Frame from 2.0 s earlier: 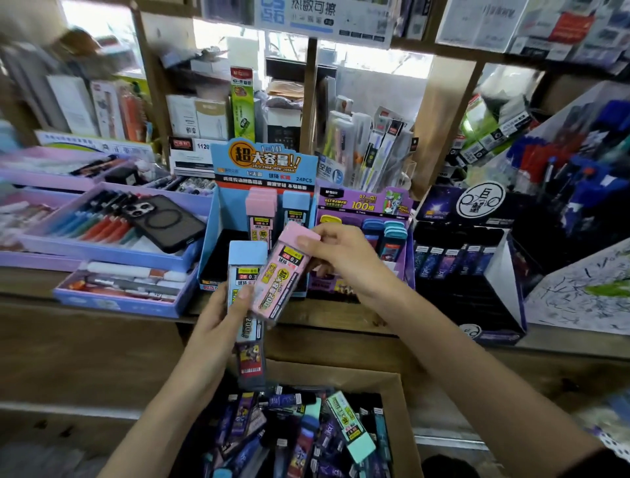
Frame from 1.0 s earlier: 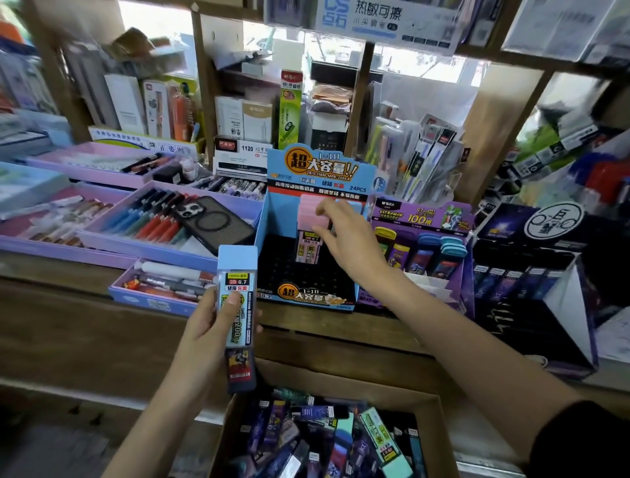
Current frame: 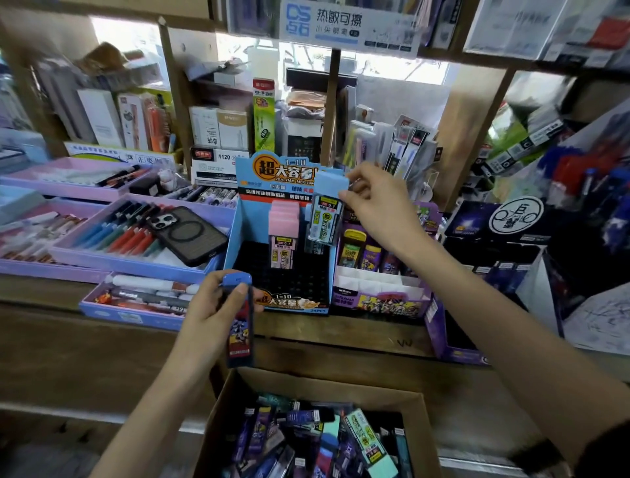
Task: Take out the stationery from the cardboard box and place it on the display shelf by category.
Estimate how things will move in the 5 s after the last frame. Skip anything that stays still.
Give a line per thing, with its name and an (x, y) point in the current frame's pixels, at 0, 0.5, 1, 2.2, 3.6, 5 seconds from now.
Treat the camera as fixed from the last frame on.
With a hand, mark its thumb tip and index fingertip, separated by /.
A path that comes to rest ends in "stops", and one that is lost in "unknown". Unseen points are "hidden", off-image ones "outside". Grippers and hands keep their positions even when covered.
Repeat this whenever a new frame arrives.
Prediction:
wide light blue lead refill case: (326, 207) (312, 232) (314, 230) (313, 235) stops
blue-capped Ultraman lead case: (239, 323) (237, 324) (237, 321) (308, 312) (389, 255) (391, 255)
left hand: (244, 284)/(249, 276) (239, 286)/(246, 280) (240, 283)/(246, 277) (321, 276)/(336, 262) (357, 335)/(362, 318) outside
right hand: (339, 191)/(341, 184) (319, 217)/(321, 206) (321, 206)/(323, 197) (331, 274)/(331, 274) (412, 281)/(409, 272) outside

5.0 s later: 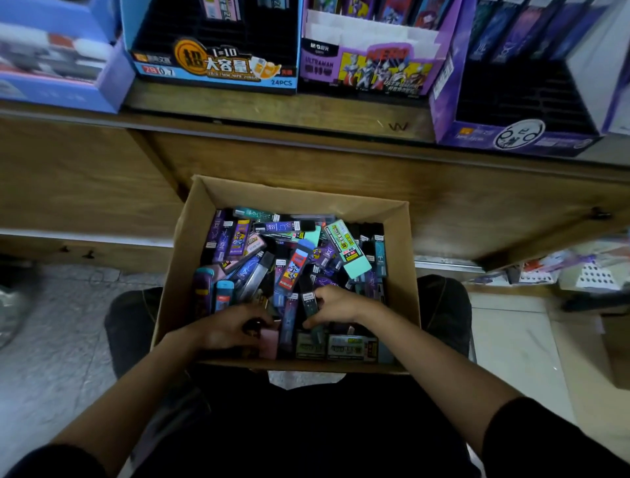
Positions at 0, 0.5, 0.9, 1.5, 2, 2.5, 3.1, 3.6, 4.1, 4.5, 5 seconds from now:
slim dark green lead case: (313, 315) (318, 308) (325, 292) (340, 246) (339, 223) (395, 208) outside (555, 17) (559, 16) (573, 9) (573, 9)
slim purple lead case: hidden hidden hidden hidden (316, 253) (343, 231) (452, 71) (451, 62) (464, 57) (497, 60) outside
slim teal lead case: hidden hidden (259, 275) (265, 262) (305, 234) (325, 215) (415, 59) (414, 48) (424, 48) (456, 49) (444, 47)
left hand: (263, 340)/(270, 323) (263, 313)/(264, 304) (264, 306)/(266, 305) (260, 268)/(261, 267) (318, 266)/(315, 243) (339, 253)/(338, 227) (446, 107)/(439, 67) (447, 99)/(439, 62) (459, 94)/(446, 56) (482, 95)/(475, 52) (462, 85)/(462, 61)
right hand: (300, 324)/(306, 304) (313, 324)/(309, 312) (316, 307)/(314, 282) (324, 256)/(333, 238) (319, 235)/(321, 219) (376, 223)/(387, 198) outside (553, 14)/outside outside/(574, 14) (520, 18)/(517, 20) outside

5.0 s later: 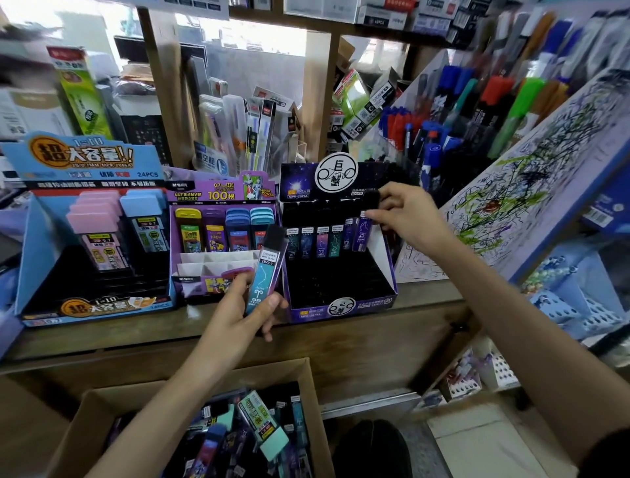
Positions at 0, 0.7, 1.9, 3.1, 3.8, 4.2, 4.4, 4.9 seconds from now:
slim purple lead case: (365, 223) (352, 237) stops
slim teal lead case: (266, 271) (270, 275) (370, 221) (364, 234) stops
slim pink-purple lead case: (282, 262) hidden (288, 281) (292, 239) stops
left hand: (276, 297)/(276, 279) (279, 301)/(279, 285) (284, 296)/(286, 292) (297, 228)/(293, 209) (293, 236)/(291, 202) (288, 244)/(288, 203) (292, 244)/(292, 205) (266, 335)/(271, 313)
right hand: (365, 214)/(372, 205) (353, 227)/(358, 216) (374, 204)/(373, 196) (335, 295)/(338, 277) (326, 302)/(333, 277) (356, 230)/(369, 203) (356, 226)/(368, 201) (337, 291)/(331, 283)

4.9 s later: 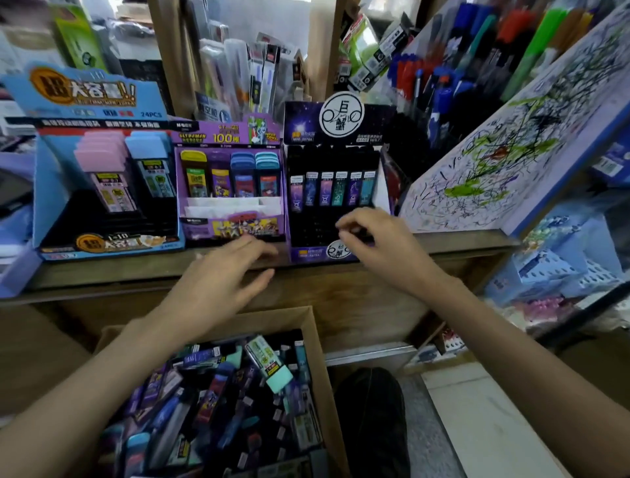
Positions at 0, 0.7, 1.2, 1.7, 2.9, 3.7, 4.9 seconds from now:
blue-capped Ultraman lead case: (214, 393) (214, 393) (215, 395) (215, 399) (196, 384) (212, 367) (186, 290)
slim indigo lead case: hidden hidden hidden (290, 416) hidden (263, 380) (303, 308)
slim teal lead case: hidden hidden hidden hidden hidden (253, 330) (217, 287)
slim teal lead case: hidden hidden hidden hidden hidden (223, 367) (188, 306)
wide mint green lead refill case: (269, 363) (262, 360) (232, 404) stops
left hand: (272, 270)/(277, 252) (209, 422)/(198, 382) (223, 409)/(202, 398) (224, 417)/(202, 409) (201, 396)/(203, 391) (231, 376)/(233, 363) (205, 315)/(202, 312)
right hand: (341, 232)/(335, 225) (272, 366)/(292, 342) (271, 380)/(275, 361) (259, 394)/(272, 369) (266, 376)/(285, 369) (236, 347)/(242, 348) (284, 253)/(294, 264)

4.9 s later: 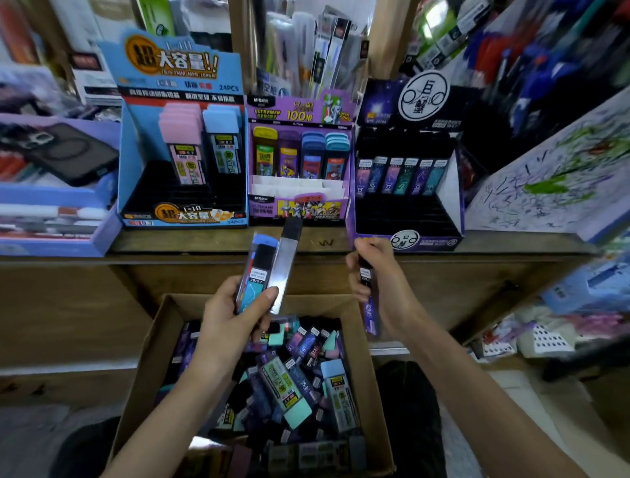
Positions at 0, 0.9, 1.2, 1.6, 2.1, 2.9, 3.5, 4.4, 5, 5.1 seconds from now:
blue-capped Ultraman lead case: (255, 266) (263, 204) (264, 202) (267, 205) (299, 202) (321, 205) (316, 207) (325, 157) (311, 160) (309, 166)
slim indigo lead case: (368, 296) (382, 169) (383, 169) (376, 175) stops
slim teal lead case: (283, 266) (294, 204) (295, 205) (299, 206) (329, 210) (414, 160) (397, 175) (403, 175) stops
slim teal lead case: (256, 282) (266, 220) (266, 220) (270, 223) (299, 222) (311, 215) (310, 220) (238, 201) (223, 208) (228, 209)
left hand: (273, 292)/(267, 289) (284, 229)/(279, 225) (287, 230)/(280, 223) (290, 233)/(284, 224) (320, 232)/(310, 223) (321, 210)/(325, 219) (323, 219)/(325, 220) (241, 198)/(261, 208) (223, 204)/(230, 221) (227, 206)/(234, 223)
right hand: (353, 239)/(360, 251) (391, 140)/(387, 132) (395, 141)/(389, 133) (381, 148)/(384, 145) (338, 172)/(314, 177) (429, 133)/(433, 124) (401, 157)/(410, 145) (349, 122)/(349, 120) (314, 143)/(314, 131) (312, 149)/(315, 137)

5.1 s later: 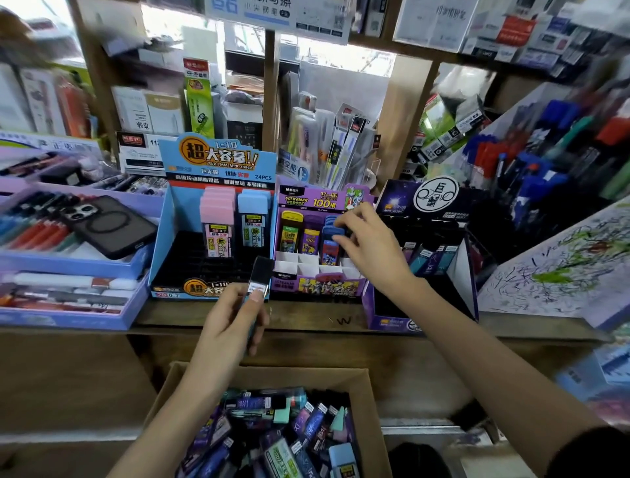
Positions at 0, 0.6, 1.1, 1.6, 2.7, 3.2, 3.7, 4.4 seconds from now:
slim teal lead case: (420, 259) (420, 259) (420, 259) (410, 260) stops
slim teal lead case: (257, 290) (338, 292) (475, 262) (452, 252) (421, 263) stops
wide light blue lead refill case: (344, 461) (344, 461) (344, 461) (344, 461) (344, 461) (344, 461) outside outside
left hand: (260, 291)/(264, 307) (345, 301)/(350, 304) (414, 254)/(422, 239) (412, 245)/(414, 227) (373, 331)/(378, 312) outside/(322, 458) (346, 474)/(338, 441) (243, 467)/(239, 475)
right hand: (335, 233)/(338, 222) (355, 278)/(352, 269) (498, 239)/(501, 230) (471, 234)/(470, 223) (425, 308)/(417, 301) (369, 435)/(371, 416) (374, 434)/(371, 420) outside

